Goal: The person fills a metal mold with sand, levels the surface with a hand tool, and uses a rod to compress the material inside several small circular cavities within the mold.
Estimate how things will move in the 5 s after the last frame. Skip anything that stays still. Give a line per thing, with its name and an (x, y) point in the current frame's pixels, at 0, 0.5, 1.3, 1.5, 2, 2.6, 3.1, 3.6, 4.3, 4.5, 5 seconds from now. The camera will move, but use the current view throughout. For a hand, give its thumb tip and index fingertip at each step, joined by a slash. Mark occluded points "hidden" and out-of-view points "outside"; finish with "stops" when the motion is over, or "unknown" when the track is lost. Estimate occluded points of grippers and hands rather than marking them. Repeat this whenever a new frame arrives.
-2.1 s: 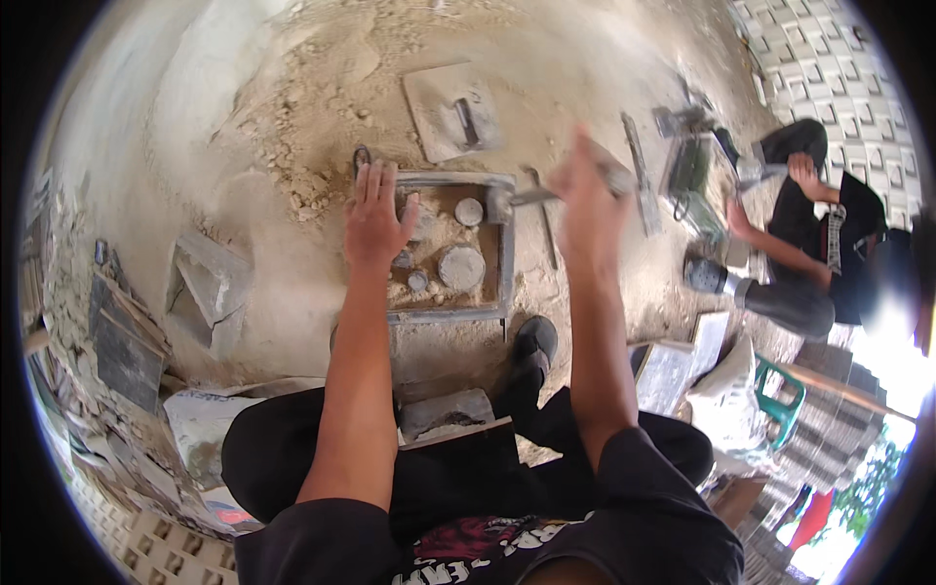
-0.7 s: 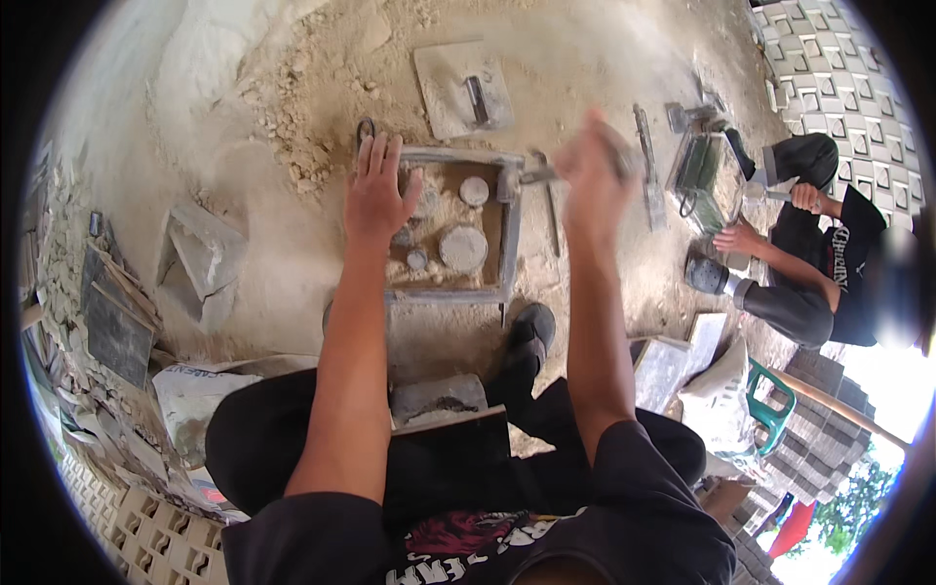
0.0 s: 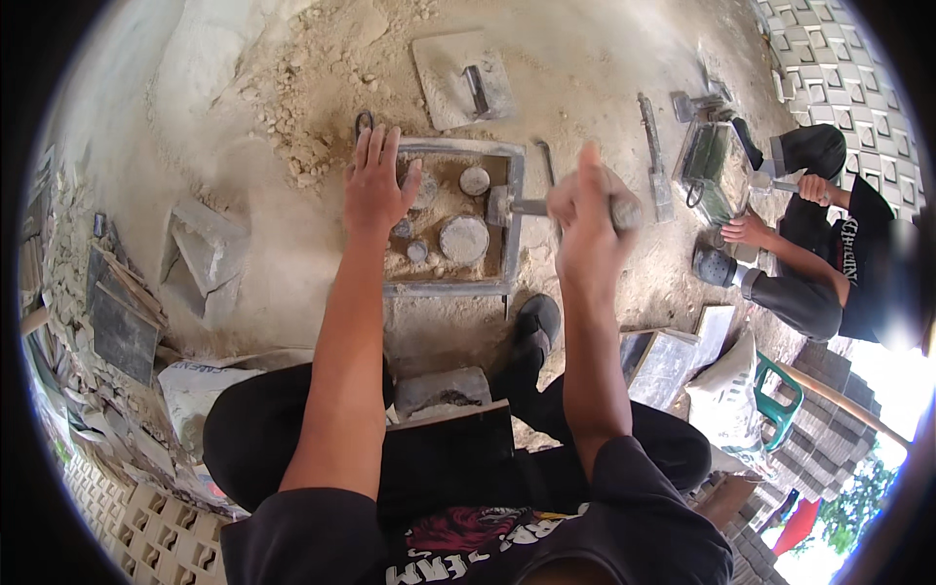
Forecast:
metal tamping rod with flat head: (556, 209) (560, 248) (547, 308) (554, 318) (544, 310) (551, 271) (566, 224) (573, 270) (560, 321) (562, 318) (545, 298)
right hand: (594, 162)/(585, 223) (603, 206)/(583, 260) (584, 272)/(562, 319) (601, 282)/(570, 328) (601, 295)/(568, 328) (582, 229)/(570, 273) (609, 164)/(590, 225) (619, 209)/(598, 270) (609, 290)/(589, 342) (606, 279)/(586, 331) (506, 275)/(530, 302)

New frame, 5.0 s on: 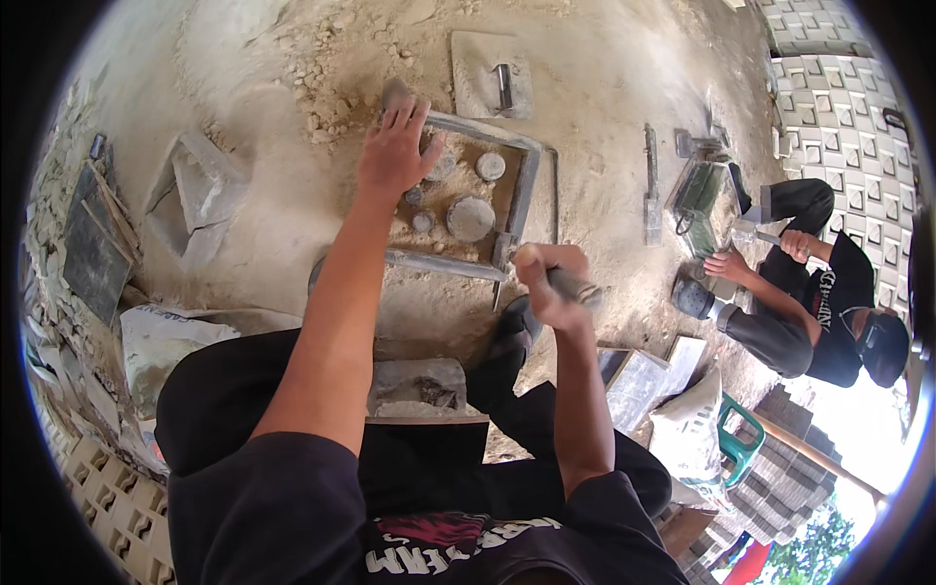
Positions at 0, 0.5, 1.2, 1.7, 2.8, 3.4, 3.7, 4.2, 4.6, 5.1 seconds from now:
metal tamping rod with flat head: (550, 275) (550, 265) (551, 281) (542, 286) (499, 300) (424, 275) (408, 273) (409, 263) (405, 247) (404, 277)
left hand: (435, 136)/(422, 100) (436, 137)/(422, 101) (435, 137)/(421, 101) (433, 139)/(421, 102) (331, 186)/(342, 185) (339, 188)/(356, 201) stops
right hand: (517, 245)/(533, 280) (593, 241)/(558, 263) (617, 253)/(594, 309) (587, 267)/(575, 320) (501, 240)/(490, 305) (389, 225)/(404, 277) (392, 218)/(405, 268) (405, 213)/(407, 260) (422, 184)/(417, 242) (381, 231)/(401, 278)

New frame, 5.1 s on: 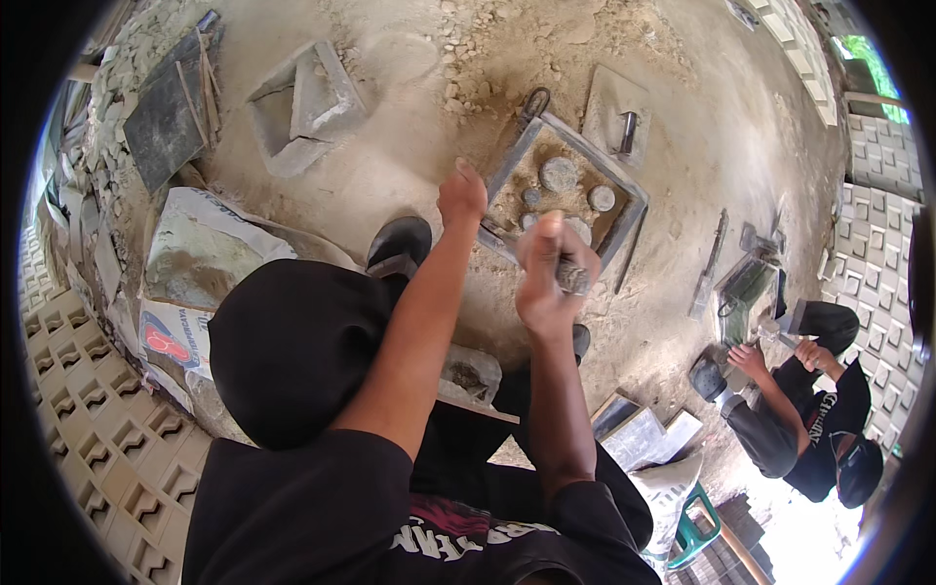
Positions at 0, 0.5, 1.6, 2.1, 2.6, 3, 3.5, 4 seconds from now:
metal tamping rod with flat head: (544, 260) (565, 277) (587, 272) (590, 267) (595, 286) (596, 293) (617, 309) (627, 306)
right hand: (546, 214)/(535, 261) (592, 241)/(564, 292) (644, 241)/(614, 290) (619, 224)/(591, 280) (600, 262)/(590, 317) (642, 295)/(622, 339) (660, 324)/(642, 350) (669, 318)/(649, 348)

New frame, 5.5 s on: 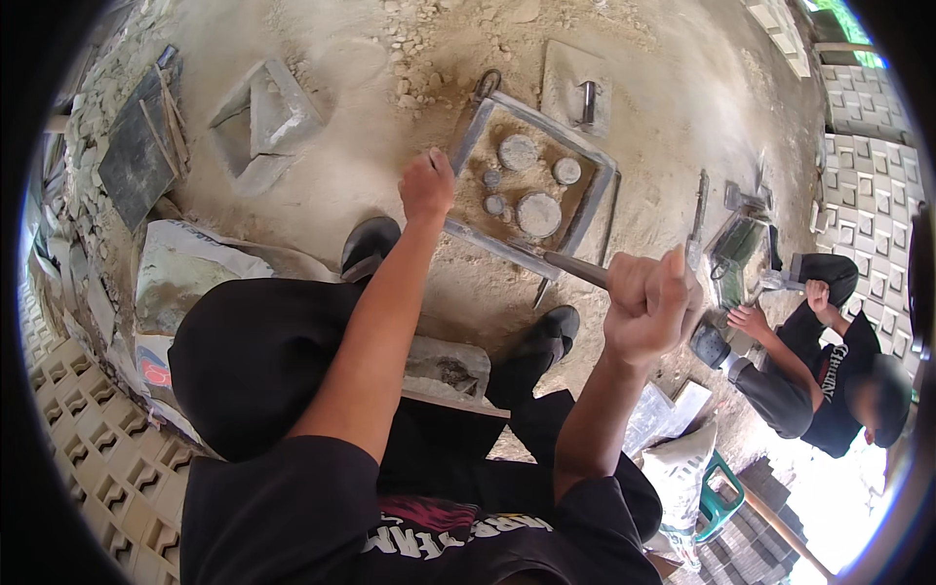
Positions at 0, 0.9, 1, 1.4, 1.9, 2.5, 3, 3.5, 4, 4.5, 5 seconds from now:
metal tamping rod with flat head: (603, 278) (567, 275) (546, 257) (533, 248) (492, 246) (509, 203) (509, 232) (503, 192) (532, 143) (550, 100) (552, 78)
right hand: (669, 250)/(653, 308) (545, 218)/(558, 278) (528, 208)/(547, 269) (520, 201)/(522, 268) (457, 245)/(479, 253) (498, 159)/(496, 211) (518, 182)/(495, 231) (533, 160)/(505, 208) (538, 95)/(514, 134) (531, 68)/(527, 115) (521, 37)/(521, 85)

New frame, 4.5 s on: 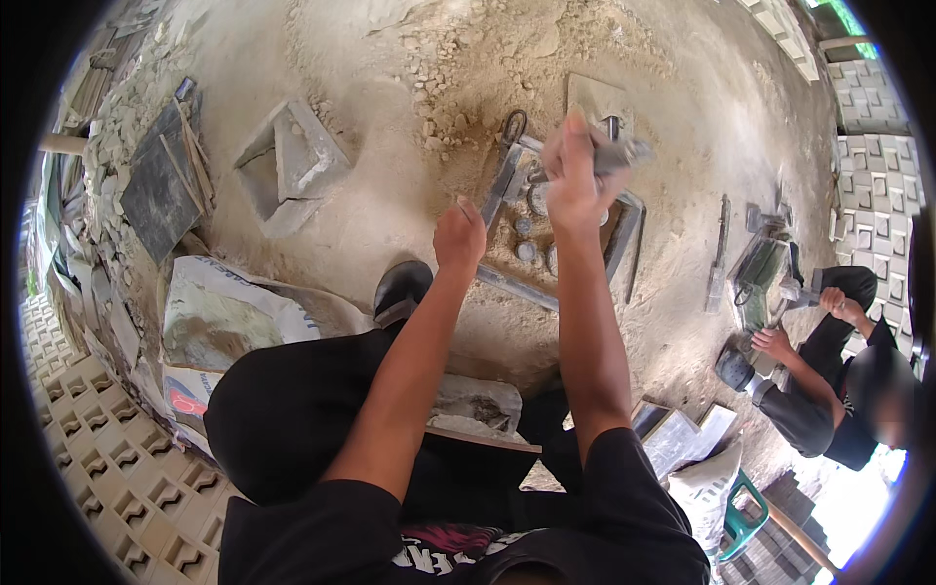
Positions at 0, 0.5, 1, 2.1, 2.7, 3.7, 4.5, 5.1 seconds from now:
metal tamping rod with flat head: (582, 156) (582, 132) (598, 133) (589, 169) (579, 249) (577, 292) (574, 267) (600, 210)
left hand: (464, 200)/(467, 224) (461, 198)/(462, 220) (465, 200)/(459, 216) outside outside/(631, 0) outside/(653, 2) outside outside
right hand: (563, 124)/(559, 172) (551, 90)/(552, 139) (575, 84)/(569, 128) (559, 132)/(552, 168) (546, 194)/(545, 237) (567, 245)/(551, 290) (580, 218)/(545, 250) (596, 146)/(565, 194)

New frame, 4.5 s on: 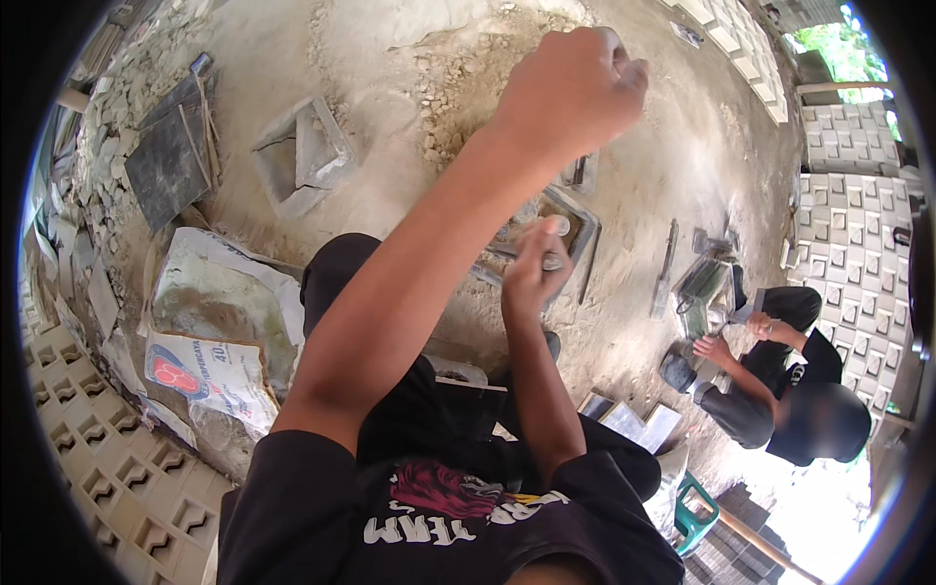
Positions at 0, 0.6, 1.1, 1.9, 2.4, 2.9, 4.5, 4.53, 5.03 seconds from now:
metal tamping rod with flat head: (544, 257) (565, 220) (568, 206) (586, 169) (579, 168) (575, 188) (541, 270) stops
right hand: (551, 224)/(524, 245) (567, 175)/(541, 207) (584, 162)/(563, 189) (595, 144)/(576, 161) (580, 131)/(557, 142) (572, 151)/(562, 188) (547, 240)/(537, 278) (546, 241)/(535, 279) (564, 238)/(542, 276)

